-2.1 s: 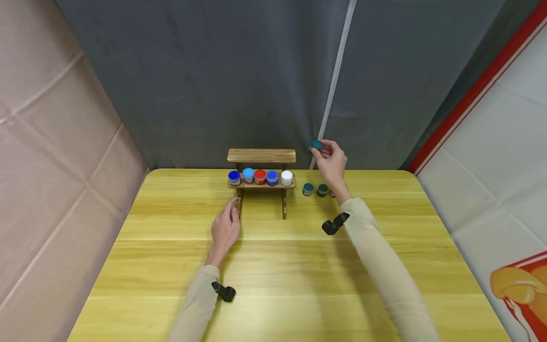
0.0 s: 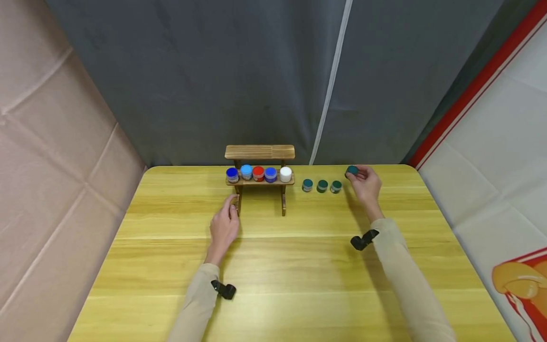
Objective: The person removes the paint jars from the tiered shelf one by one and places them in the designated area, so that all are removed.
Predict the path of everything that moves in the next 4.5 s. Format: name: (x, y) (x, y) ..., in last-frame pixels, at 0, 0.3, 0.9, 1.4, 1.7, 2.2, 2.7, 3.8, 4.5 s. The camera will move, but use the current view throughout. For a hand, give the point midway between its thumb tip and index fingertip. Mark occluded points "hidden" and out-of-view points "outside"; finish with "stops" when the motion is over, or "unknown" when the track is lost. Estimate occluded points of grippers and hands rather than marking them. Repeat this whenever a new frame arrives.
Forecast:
teal paint jar: (351, 172) (352, 177) (351, 184) (351, 186) stops
right hand: (353, 170) (354, 176) (354, 183) (353, 186) (355, 183) (352, 173) (343, 169) (298, 168) (287, 171)

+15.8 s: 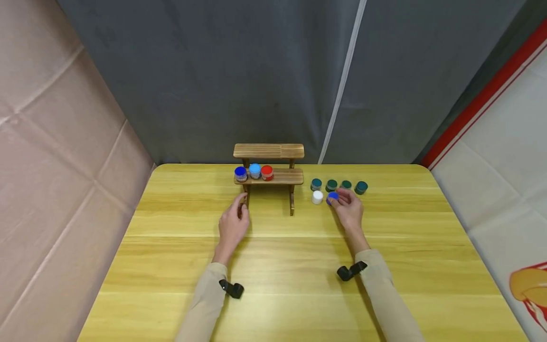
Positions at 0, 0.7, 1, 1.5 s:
right hand: (336, 194) (330, 182) (322, 176) (306, 171)

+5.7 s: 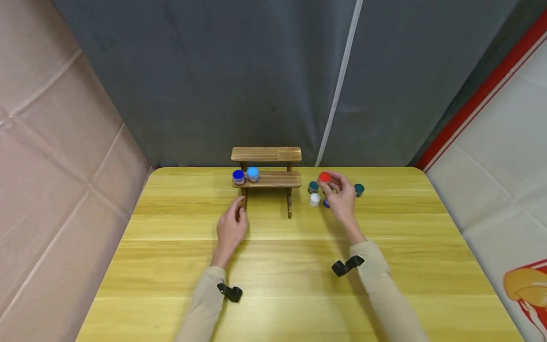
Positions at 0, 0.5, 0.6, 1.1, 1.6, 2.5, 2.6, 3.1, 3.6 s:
red paint jar: (324, 179) (338, 183) (341, 184) (346, 191) (347, 196) (345, 201) (345, 201) hidden hidden
right hand: (325, 178) (338, 182) (341, 183) (347, 190) (348, 195) (347, 198) (348, 196) (342, 183) (327, 173)

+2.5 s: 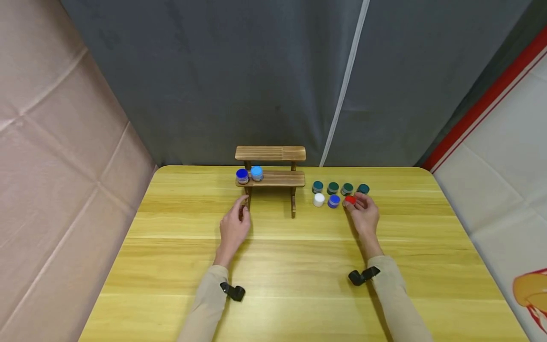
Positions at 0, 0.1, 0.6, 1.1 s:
right hand: (352, 199) (353, 197) (346, 184) (332, 173)

